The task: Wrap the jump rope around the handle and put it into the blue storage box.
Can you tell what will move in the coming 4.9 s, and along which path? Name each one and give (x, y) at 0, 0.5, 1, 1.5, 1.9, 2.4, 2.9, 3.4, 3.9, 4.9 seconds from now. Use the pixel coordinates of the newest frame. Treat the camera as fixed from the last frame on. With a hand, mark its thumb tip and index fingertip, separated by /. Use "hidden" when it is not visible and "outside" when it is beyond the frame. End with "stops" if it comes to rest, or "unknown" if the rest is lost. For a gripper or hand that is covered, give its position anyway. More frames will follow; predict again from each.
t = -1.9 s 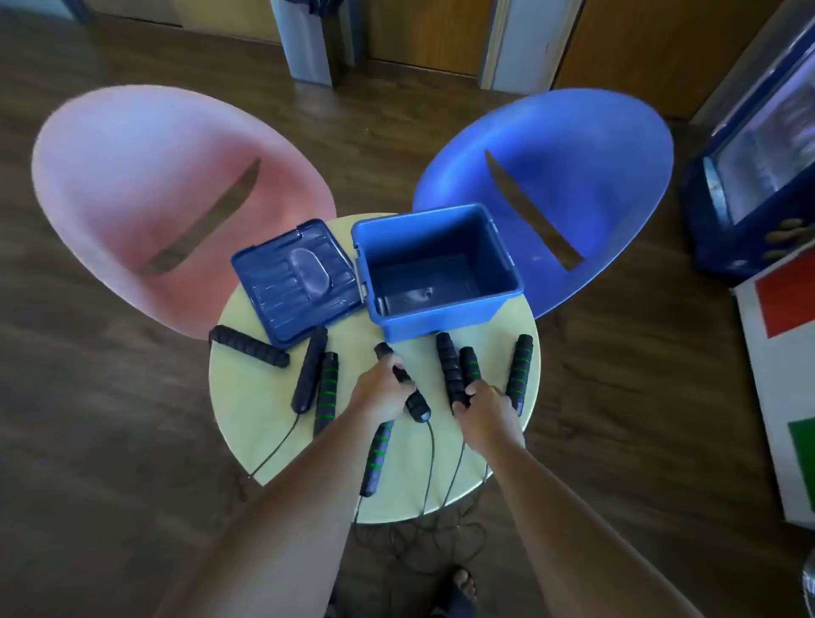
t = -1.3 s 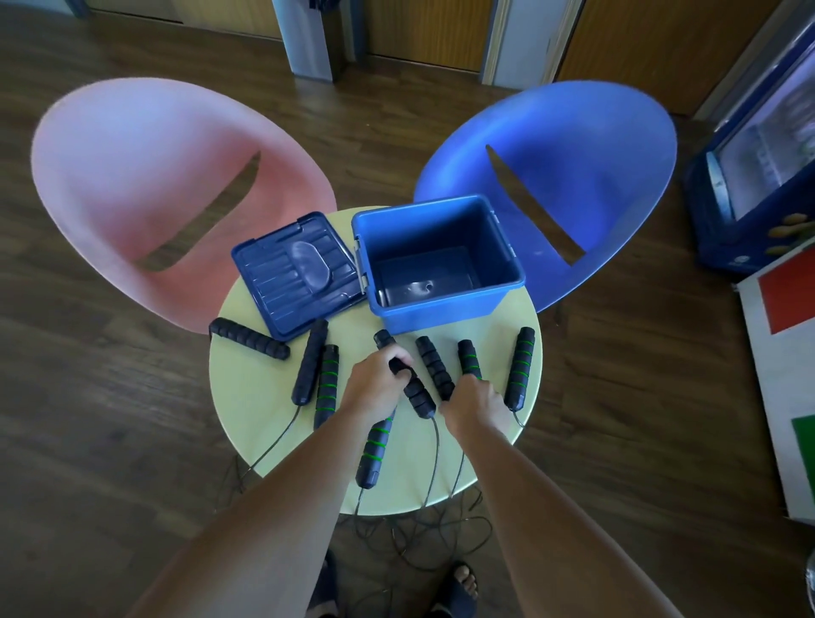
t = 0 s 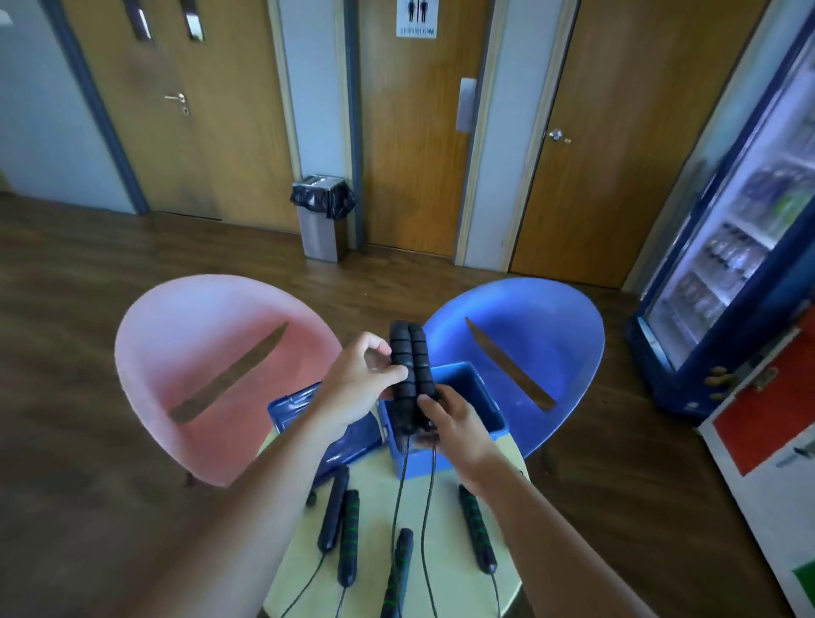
black jump rope with foam handles: (411, 377) (416, 316) (388, 280) (383, 252) (382, 222) (361, 156) (372, 201) (409, 283) (438, 233) (413, 256)
left hand: (405, 373)/(393, 358) (377, 315)/(398, 268) (369, 286)/(372, 250) (365, 283)/(354, 247) (395, 259)/(373, 265) (396, 129)/(401, 156) (402, 240)/(376, 199) unknown
right hand: (420, 399)/(411, 397) (413, 341)/(413, 330) (419, 342)/(418, 337) (458, 251)/(468, 270) (466, 228)/(464, 258) (441, 251)/(436, 288) (477, 262)/(487, 289) (492, 217)/(512, 256) (496, 216)/(493, 244) (448, 194)/(451, 211)

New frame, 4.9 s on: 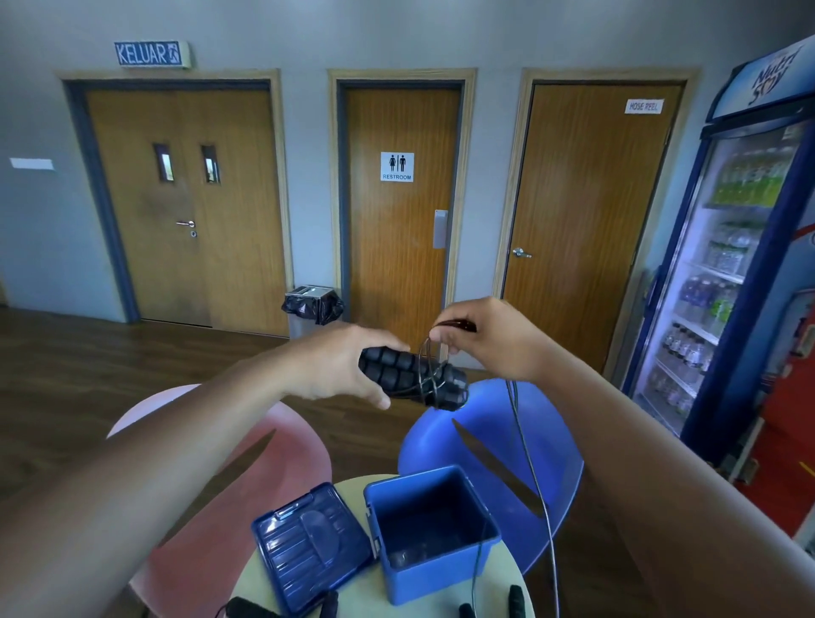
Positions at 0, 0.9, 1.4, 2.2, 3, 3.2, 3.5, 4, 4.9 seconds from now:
black jump rope with foam handles: (405, 375) (400, 300) (390, 351) (428, 328) (388, 318) (402, 346) (443, 390) (439, 312) (417, 385)
left hand: (392, 409)/(408, 353) (405, 313)/(379, 296) (394, 377)/(393, 330) (400, 324)/(412, 314) (394, 319)/(364, 291) (404, 350)/(386, 318) (422, 373)/(421, 357) (393, 283)/(411, 308) (405, 385)/(396, 354)
right hand: (430, 330)/(433, 341) (427, 361)/(409, 376) (448, 326)/(446, 355) (455, 350)/(456, 350) (427, 366)/(439, 388) (445, 332)/(448, 359) (452, 320)/(468, 347) (435, 339)/(416, 365) (432, 342)/(443, 371)

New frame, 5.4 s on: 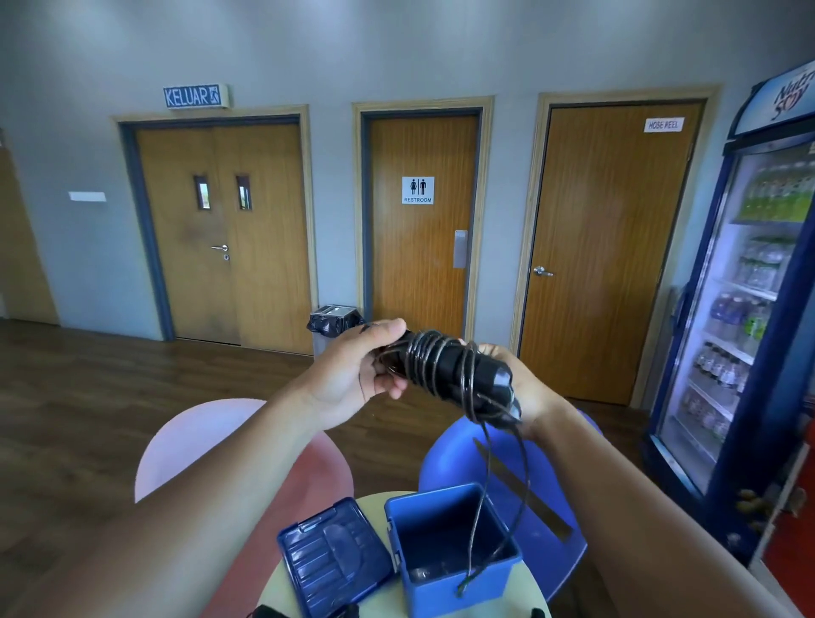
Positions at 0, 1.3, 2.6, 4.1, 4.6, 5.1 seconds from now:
black jump rope with foam handles: (442, 367) (415, 423) (402, 396) (404, 406) (397, 387) (396, 390)
left hand: (412, 330)/(417, 348) (406, 420)/(405, 385) (424, 415)/(413, 373) (416, 385)/(422, 362) (395, 358)/(426, 338) (421, 409)/(417, 341)
right hand: (453, 357)/(454, 379) (447, 368)/(453, 364) (429, 384)/(422, 396) (443, 357)/(446, 372) (438, 360)/(427, 350) (452, 366)/(432, 346)

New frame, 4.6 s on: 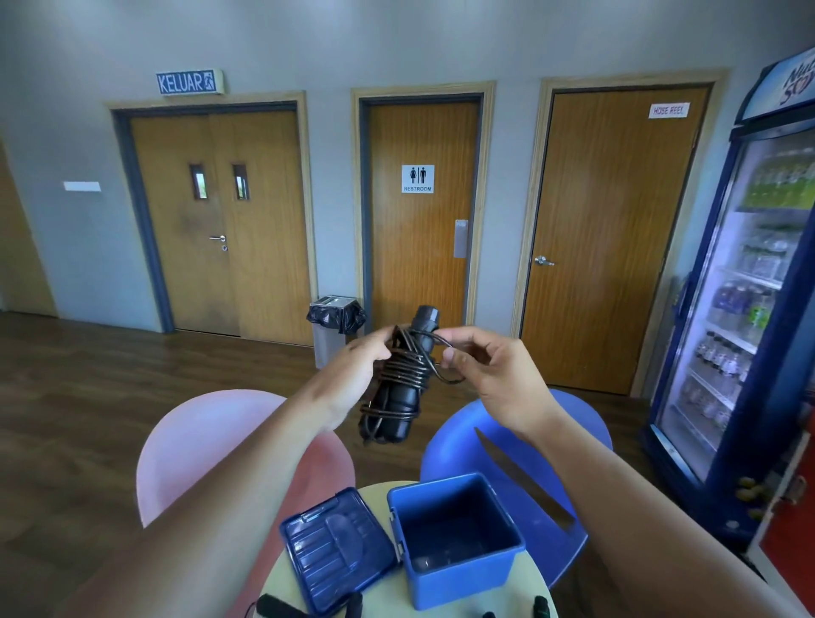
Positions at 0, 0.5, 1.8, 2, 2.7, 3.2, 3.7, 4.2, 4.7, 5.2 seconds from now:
black jump rope with foam handles: (401, 377) (401, 380) (391, 389) (389, 389) (393, 394) (395, 406) (395, 409) (406, 387) (407, 375) (415, 367)
left hand: (399, 348)/(431, 327) (427, 400)/(422, 330) (423, 361)/(443, 314) (418, 365)/(434, 328) (401, 327)/(425, 320) (423, 328)/(425, 353) (421, 340)/(423, 354) (431, 316)/(428, 332) (410, 307)/(418, 320) (421, 299)/(427, 318)
right hand: (444, 350)/(433, 339) (459, 355)/(438, 335) (440, 356)/(437, 331) (434, 356)/(440, 332) (444, 335)/(434, 339) (443, 346)/(433, 346) (437, 351)/(430, 343) (437, 326)/(432, 354) (439, 332)/(403, 350) (447, 342)/(428, 374)

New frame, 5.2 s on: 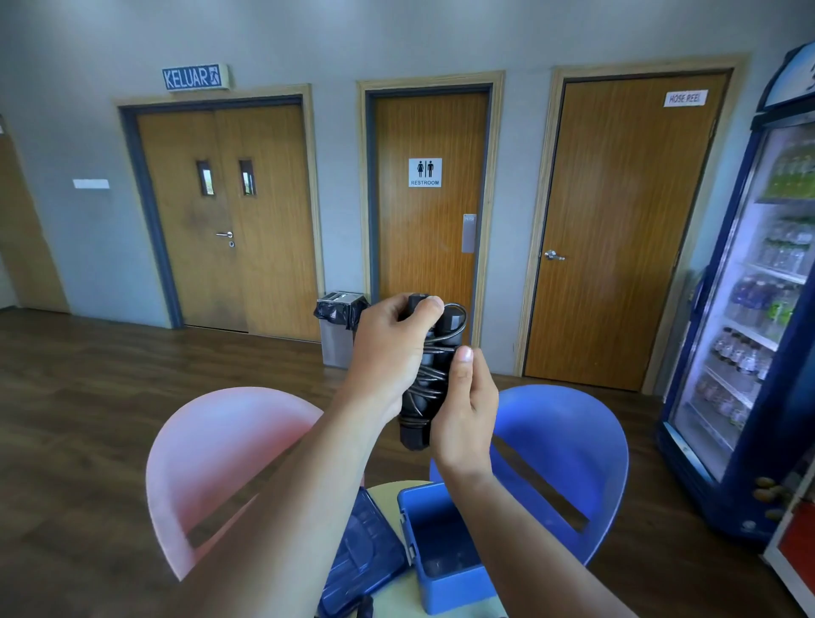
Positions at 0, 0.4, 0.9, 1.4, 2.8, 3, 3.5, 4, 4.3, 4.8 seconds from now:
black jump rope with foam handles: (430, 372) (432, 380) (431, 374) (440, 379) (442, 384) (442, 378) (434, 367) (430, 359) (426, 356) (418, 368)
left hand: (437, 299)/(444, 320) (450, 307)/(450, 317) (435, 296)/(438, 311) (433, 295)/(445, 311) (419, 314)/(429, 311) (418, 312)/(421, 303) (418, 295)/(433, 305) (400, 295)/(418, 286) (393, 293)/(405, 288) (384, 288)/(379, 336)
right hand: (465, 346)/(445, 379) (469, 347)/(457, 383) (461, 328)/(441, 343) (462, 323)/(425, 338) (459, 324)/(429, 350) (459, 322)/(427, 345) (464, 318)/(424, 344) (457, 330)/(430, 351) (447, 323)/(423, 341) (462, 323)/(440, 348)

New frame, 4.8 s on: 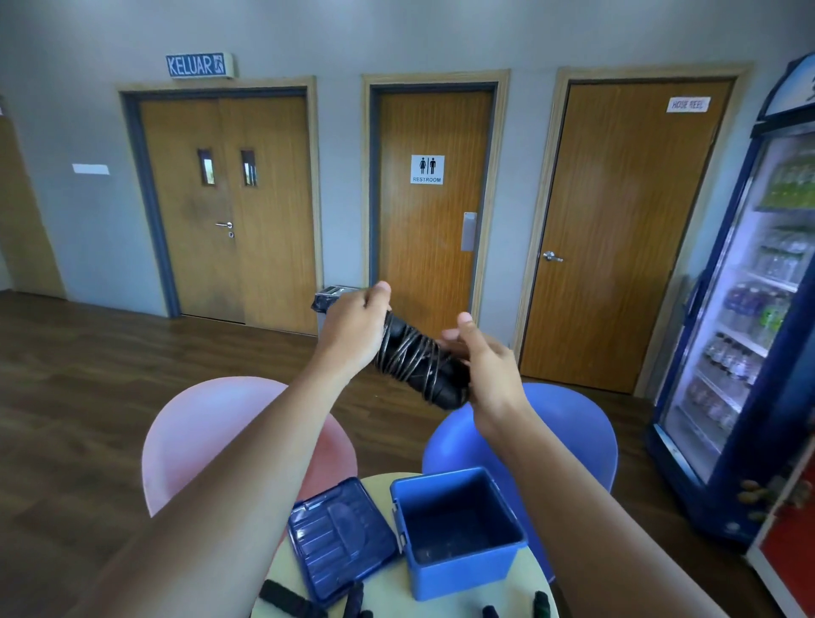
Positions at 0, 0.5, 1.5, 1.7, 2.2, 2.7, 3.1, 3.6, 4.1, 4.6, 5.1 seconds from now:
black jump rope with foam handles: (416, 358) (434, 371) (428, 399) (413, 406) (414, 452) (459, 469) (467, 510) (473, 544) (472, 535) (476, 538) (484, 522)
left hand: (385, 279)/(379, 326) (407, 305)/(416, 342) (371, 344)/(393, 378) (361, 353)/(376, 380) (391, 450)/(397, 410) (442, 494)/(448, 457) (460, 531)/(451, 500) (469, 560)/(461, 531) (486, 525)/(440, 515) (483, 527)/(455, 521) (473, 503)/(457, 518)
right hand: (460, 316)/(438, 339) (501, 338)/(497, 383) (495, 350)/(482, 399) (472, 364)/(471, 401) (463, 419)/(450, 437) (501, 438)/(479, 450) (511, 516)/(508, 515) (522, 525)/(520, 521) (522, 524)/(519, 523) (522, 525)/(520, 524) (535, 537)/(531, 544)

